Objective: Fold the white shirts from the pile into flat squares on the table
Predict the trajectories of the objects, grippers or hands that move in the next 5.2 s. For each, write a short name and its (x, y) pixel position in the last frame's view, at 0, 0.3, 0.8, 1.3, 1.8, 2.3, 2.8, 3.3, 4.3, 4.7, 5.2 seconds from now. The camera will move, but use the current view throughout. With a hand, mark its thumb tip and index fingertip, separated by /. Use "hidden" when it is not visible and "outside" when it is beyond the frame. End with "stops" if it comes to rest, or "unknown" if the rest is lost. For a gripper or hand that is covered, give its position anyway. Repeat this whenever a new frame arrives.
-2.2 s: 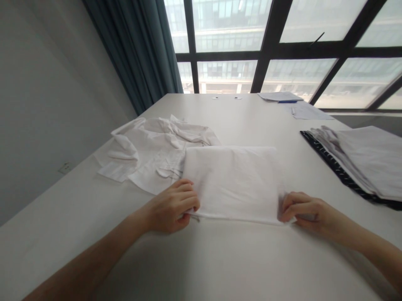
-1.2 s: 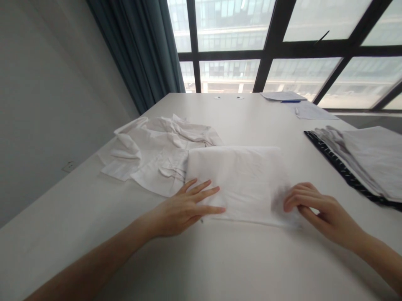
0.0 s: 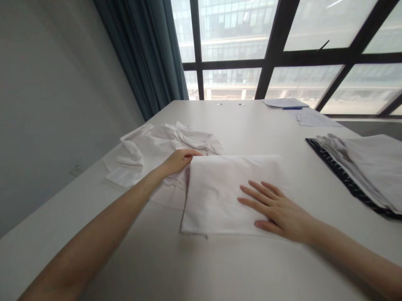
left hand: (196, 159)/(203, 156) (199, 155)/(204, 155) (215, 162)/(223, 153) (214, 172)/(218, 156) (194, 175)/(197, 166) (194, 178)/(200, 169) (227, 175)/(227, 159) (226, 180)/(227, 162) (200, 159)/(203, 150) (201, 161)/(204, 149) (216, 171)/(219, 160)

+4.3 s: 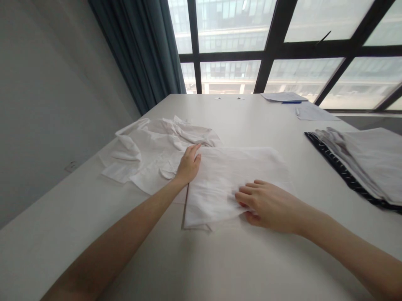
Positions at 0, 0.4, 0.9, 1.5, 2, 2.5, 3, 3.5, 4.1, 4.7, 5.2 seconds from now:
folded white shirt: (240, 184) (239, 185) (238, 187) (238, 187) (238, 187) (238, 187) (239, 187) (241, 196) (241, 202) (241, 201) (239, 205)
left hand: (199, 154)/(202, 144) (200, 155)/(202, 144) (215, 166)/(218, 154) (247, 229)/(264, 220) (244, 201)/(253, 202) (219, 172)/(223, 157) (199, 149)/(201, 149) (202, 146)/(205, 151) (193, 155)/(204, 151) (197, 159)/(203, 153) (197, 151)/(205, 155)
right hand: (247, 214)/(245, 213) (252, 221)/(253, 227) (253, 165)/(252, 173) (255, 166)/(251, 154) (265, 161)/(261, 152) (253, 170)/(248, 157) (272, 154)/(273, 146) (275, 149)/(271, 144) (269, 156)/(267, 149) stops

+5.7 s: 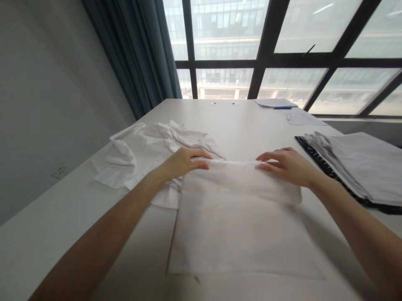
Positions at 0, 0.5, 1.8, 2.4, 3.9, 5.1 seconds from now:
folded white shirt: (239, 214) (241, 222) (242, 217) stops
left hand: (210, 165)/(211, 161) (221, 177)/(213, 171) (210, 158)/(200, 170) (198, 165)/(199, 166) (222, 180)/(227, 168) (239, 200)/(242, 179)
right hand: (257, 166)/(256, 164) (241, 178)/(251, 175) (254, 166)/(266, 175) (255, 166)/(265, 175) (240, 178)/(237, 164) (262, 183)/(259, 166)

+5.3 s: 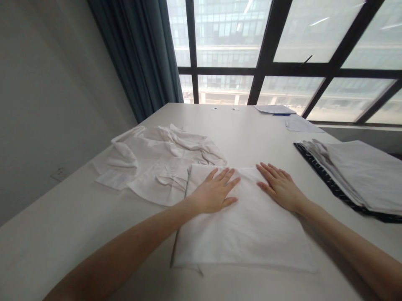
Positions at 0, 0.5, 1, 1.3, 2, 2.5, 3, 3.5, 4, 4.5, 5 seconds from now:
left hand: (238, 200)/(240, 180) (211, 212)/(215, 185) (219, 244)/(223, 203) (212, 265)/(220, 212) (209, 289)/(224, 229) (202, 270)/(224, 257) (203, 266)/(218, 269) (210, 263)/(232, 262) (207, 300)/(231, 274) (189, 170)/(195, 165) (193, 157)/(197, 153)
right hand: (259, 183)/(257, 167) (265, 183)/(264, 168) (244, 203)/(237, 182) (264, 206)/(258, 182) (255, 266)/(235, 235) (262, 255)/(248, 254) (270, 267)/(259, 269) (261, 241)/(248, 240) (256, 256)/(238, 226) (267, 178)/(262, 171) (267, 170)/(269, 166)

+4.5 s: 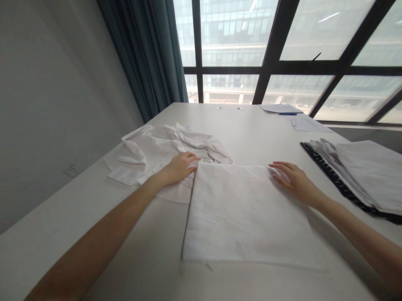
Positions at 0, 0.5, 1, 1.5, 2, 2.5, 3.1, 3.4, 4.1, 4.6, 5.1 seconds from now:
folded white shirt: (244, 212) (243, 207) (245, 212) (244, 217) (243, 225) (252, 241) (251, 242) (251, 242) (247, 241) (249, 233) (251, 229)
left hand: (196, 168)/(201, 163) (200, 155)/(204, 151) (207, 160)/(212, 161) (203, 171)/(206, 171) (217, 181)/(207, 180) (241, 204)/(229, 197) (242, 202)/(229, 199) (241, 197)/(228, 196) (242, 197)/(231, 194) (226, 185)/(209, 181) (218, 177)/(201, 179)
right hand: (273, 177)/(267, 170) (273, 169)/(275, 165) (275, 166)/(271, 155) (274, 167)/(271, 163) (269, 174)/(267, 168) (251, 202)/(253, 193) (251, 198)/(253, 196) (259, 192)/(270, 194) (263, 191)/(273, 193) (270, 179)/(279, 184) (271, 177)/(276, 180)

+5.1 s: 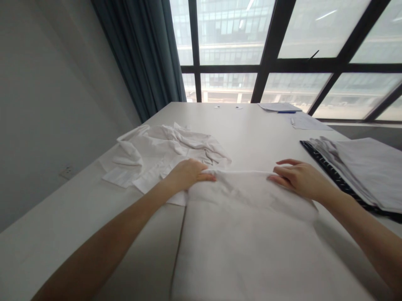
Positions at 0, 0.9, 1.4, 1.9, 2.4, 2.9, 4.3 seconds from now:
folded white shirt: (251, 232) (255, 220) (262, 234) (269, 244) (270, 248) (270, 249) (264, 243)
left hand: (217, 178)/(199, 180) (217, 166)/(215, 163) (234, 182)/(228, 186) (244, 202)/(241, 206) (250, 210)/(241, 215) (247, 210)/(242, 217) (243, 195)/(229, 200)
right hand: (271, 177)/(276, 180) (270, 173)/(266, 172) (261, 183)/(257, 178) (264, 209)/(248, 198) (261, 219)/(250, 209) (260, 215)/(250, 211) (254, 196)/(259, 195)

